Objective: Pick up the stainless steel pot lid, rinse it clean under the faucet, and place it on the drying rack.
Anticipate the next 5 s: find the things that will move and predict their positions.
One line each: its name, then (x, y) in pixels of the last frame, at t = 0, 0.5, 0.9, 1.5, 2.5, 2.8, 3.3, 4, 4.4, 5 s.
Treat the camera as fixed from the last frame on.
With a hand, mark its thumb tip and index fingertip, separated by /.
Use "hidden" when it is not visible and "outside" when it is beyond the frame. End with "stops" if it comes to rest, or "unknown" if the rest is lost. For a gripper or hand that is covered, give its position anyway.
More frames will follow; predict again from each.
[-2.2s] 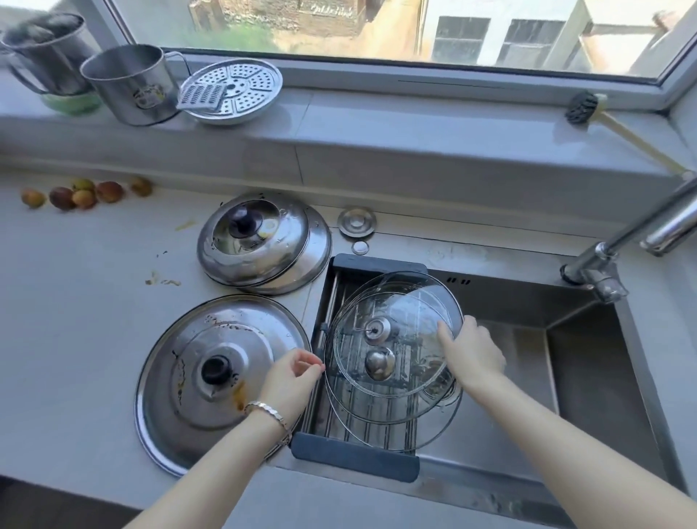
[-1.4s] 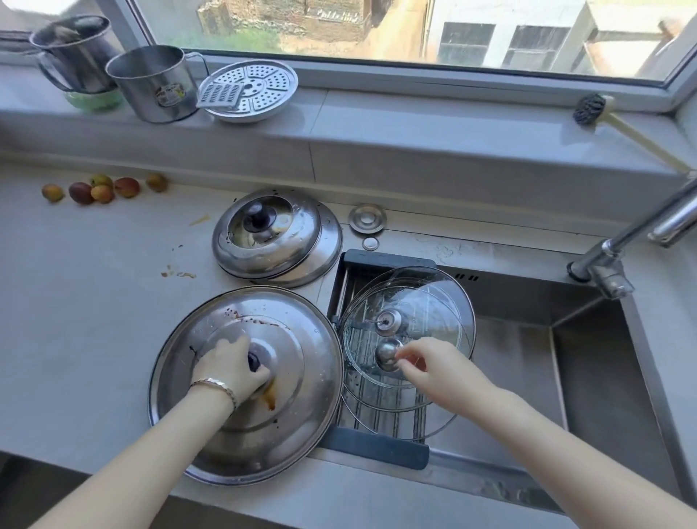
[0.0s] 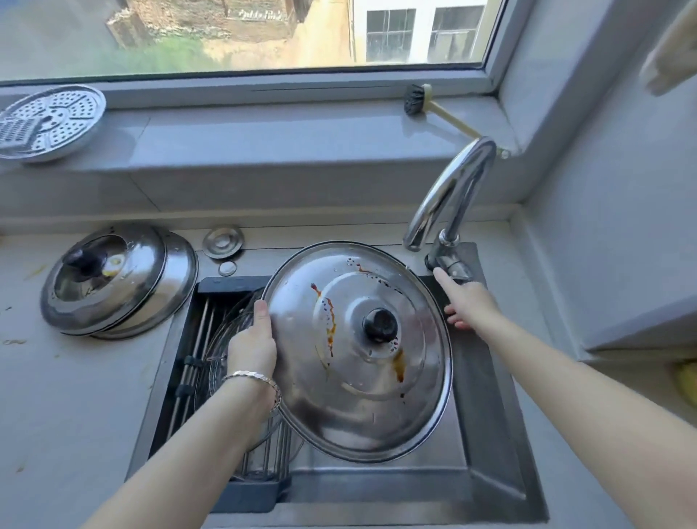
large steel lid with black knob: (360, 349) (374, 343) (380, 347) (390, 351) (382, 364) (373, 355) (376, 349) (368, 298) (338, 291) (344, 307)
left hand: (261, 296)/(282, 329) (279, 287)/(292, 326) (290, 291)/(299, 329) (298, 294)/(323, 334) (296, 303)/(311, 350) (297, 308)/(300, 360) (300, 298)/(304, 352) (260, 265)/(296, 289) (230, 266)/(271, 299) (230, 298)/(275, 332)
right hand: (433, 267)/(443, 301) (455, 286)/(454, 292) (451, 279)/(466, 292) (313, 314)/(325, 272) (338, 277)/(372, 250) (388, 267)/(427, 288) (358, 254)/(395, 249) (297, 339)/(284, 299) (297, 372)/(292, 325) (385, 306)/(425, 295)

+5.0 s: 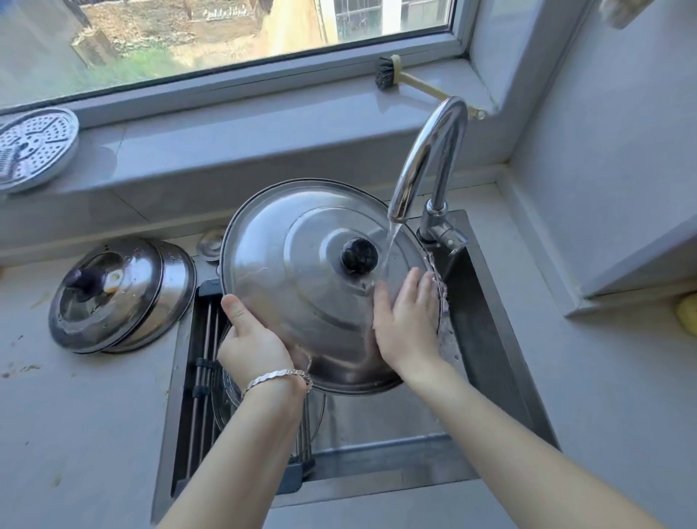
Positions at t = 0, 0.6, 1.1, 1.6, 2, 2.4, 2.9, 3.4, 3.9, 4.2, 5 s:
large steel lid with black knob: (332, 284) (367, 328) (330, 309) (404, 330) (445, 371) (390, 336) (387, 328) (382, 326) (346, 308) (359, 300) (372, 298)
left hand: (223, 292)/(272, 319) (251, 307)/(285, 341) (240, 283)/(276, 323) (394, 303)/(411, 324) (438, 388)/(421, 335) (342, 323)/(350, 310) (296, 312)/(309, 322) (291, 313)/(305, 321) (264, 297)/(276, 303) (284, 296)/(292, 292) (267, 284)/(281, 280)
right hand: (378, 282)/(418, 266) (380, 240)/(377, 221) (394, 332)/(396, 303) (452, 361)/(423, 334) (453, 318)/(395, 327) (416, 267)/(442, 230) (363, 315)/(379, 264) (322, 324)/(330, 271) (378, 293)/(412, 266) (371, 255)/(412, 234) (278, 309)/(269, 262)

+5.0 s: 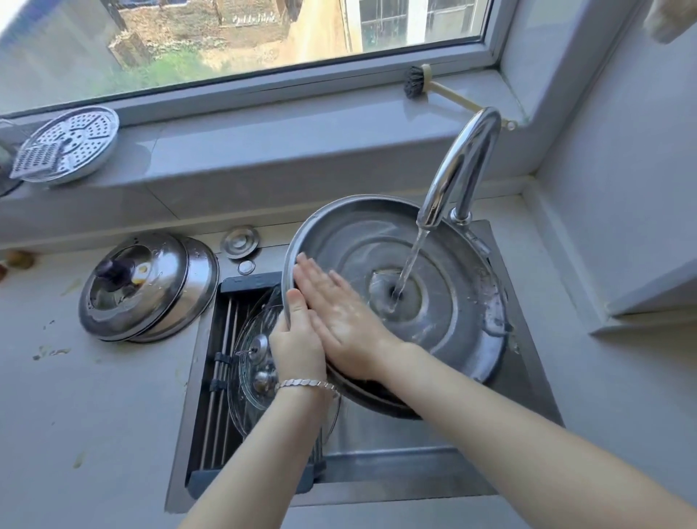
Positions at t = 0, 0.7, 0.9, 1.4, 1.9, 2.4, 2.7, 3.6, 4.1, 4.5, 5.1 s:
large steel lid with black knob: (396, 303) (337, 276) (331, 279) (337, 282) (427, 364) (442, 349) (429, 342) (430, 336) (458, 342) (356, 328) (416, 310)
left hand: (294, 284)/(307, 280) (250, 278)/(274, 285) (246, 284)/(267, 280) (251, 275)/(276, 291) (320, 343)/(339, 358) (373, 391)/(383, 396) (348, 355)/(355, 356) (401, 295)/(389, 300) (341, 327)/(363, 342) (235, 279)/(261, 317) (312, 330)/(342, 349)
right hand: (304, 309)/(296, 262) (366, 392)/(361, 333) (405, 351)/(406, 301) (390, 299)/(410, 257) (498, 327)/(488, 325) (515, 292)/(517, 268) (514, 324)/(521, 303) (429, 325)/(420, 313) (547, 292)/(529, 295) (441, 329)/(418, 335) (480, 241)/(477, 246)

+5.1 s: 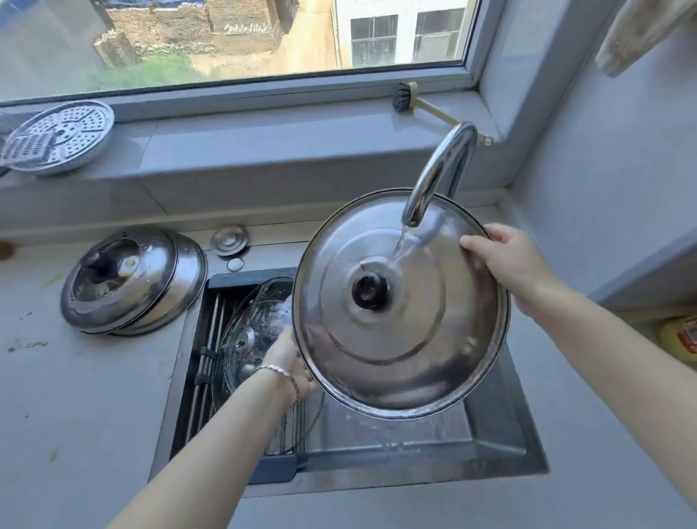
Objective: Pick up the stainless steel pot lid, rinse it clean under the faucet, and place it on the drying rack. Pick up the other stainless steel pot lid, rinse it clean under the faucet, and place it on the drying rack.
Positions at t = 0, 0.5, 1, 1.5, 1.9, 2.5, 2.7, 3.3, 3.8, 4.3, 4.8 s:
large steel lid with black knob: (399, 303) (343, 346) (330, 338) (348, 338) (370, 313) (359, 363) (308, 355) (262, 351) (259, 353) (258, 347) (258, 347)
domed steel lid with glass center: (118, 279) (118, 279) (118, 279) (118, 279) (118, 279) (118, 279) (118, 279) (118, 279) (118, 279) (116, 278) (121, 252)
left hand: (300, 321)/(328, 341) (235, 305)/(246, 321) (259, 269)/(268, 301) (318, 241)/(318, 290) (289, 334)/(292, 341) (227, 389)/(229, 397) (195, 400)/(197, 406) (132, 411)/(138, 415) (138, 373)/(147, 367) (84, 294)/(98, 303) (86, 252)/(84, 253)
right hand: (457, 240)/(455, 244) (444, 319)/(453, 310) (423, 277)/(420, 265) (373, 322)/(375, 323) (390, 294)/(387, 305) (371, 332)/(380, 341) (302, 312)/(319, 299) (211, 342)/(230, 333) (214, 325)/(228, 313) (201, 292)/(206, 295) (212, 296)/(202, 264)

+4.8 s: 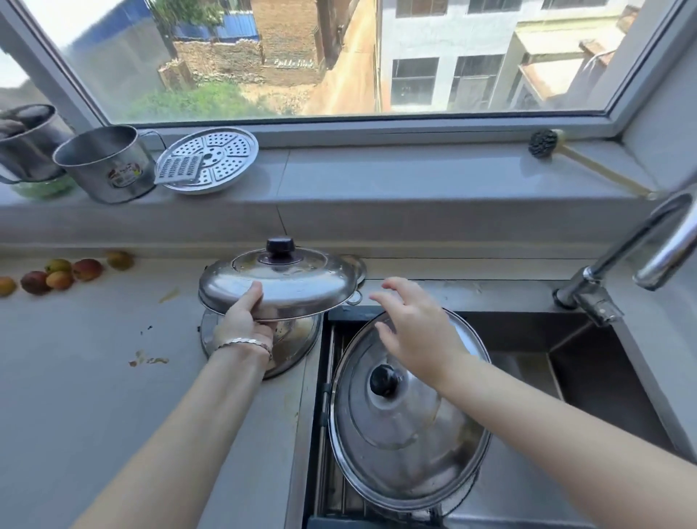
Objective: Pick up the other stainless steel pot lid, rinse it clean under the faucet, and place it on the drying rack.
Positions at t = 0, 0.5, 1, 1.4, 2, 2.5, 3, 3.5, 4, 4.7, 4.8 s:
domed steel lid with glass center: (279, 280) (543, 339) (690, 425) (570, 383) (568, 364) (576, 368) (578, 359) (573, 366) (573, 366) (577, 369) (580, 371)
chrome faucet handle: (601, 307) (601, 307) (601, 307) (613, 308) (605, 310) (630, 306) (662, 307) (623, 310) (671, 311) stops
left hand: (266, 282)/(265, 282) (535, 313)/(518, 393) (666, 372)/(636, 361) (537, 325)/(536, 358) (517, 308)/(527, 339) (525, 313)/(535, 344) (524, 309)/(538, 342) (522, 311)/(533, 346) (521, 312)/(532, 346) (522, 323)/(528, 346) (521, 327)/(528, 353)
right hand: (384, 339)/(377, 304) (694, 358)/(617, 315) outside/(688, 358) (642, 309)/(642, 334) (602, 324)/(607, 329) (610, 313)/(624, 307) (587, 326)/(582, 302) (604, 324)/(591, 335) (586, 319)/(608, 298) (580, 388)/(550, 318) (578, 398)/(542, 331)

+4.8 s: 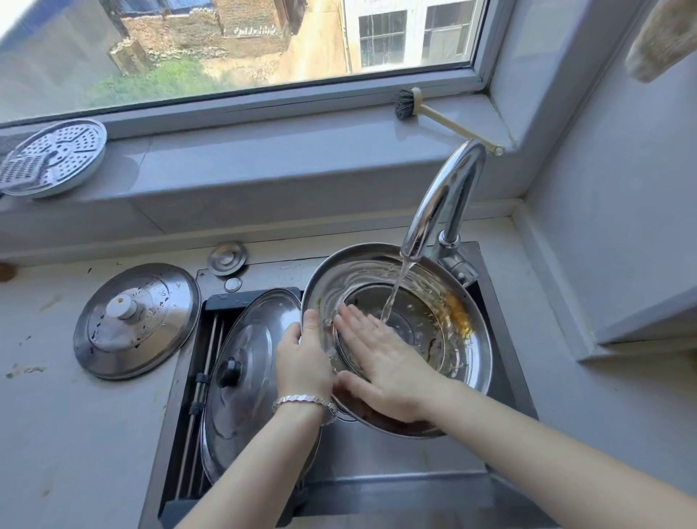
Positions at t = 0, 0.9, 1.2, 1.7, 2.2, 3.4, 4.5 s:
domed steel lid with glass center: (395, 339) (377, 323) (392, 326) (411, 347) (393, 375) (391, 300) (375, 339)
left hand: (307, 306)/(321, 330) (296, 306)/(307, 343) (305, 310)/(326, 332) (319, 314)/(336, 336) (344, 318)/(343, 316) (304, 281)/(320, 305) (303, 302)/(306, 328)
right hand: (339, 372)/(341, 306) (353, 385)/(373, 323) (365, 301)/(400, 265) (339, 311)/(345, 268) (339, 334)/(356, 283) (305, 315)/(303, 261) (457, 389)/(443, 381)

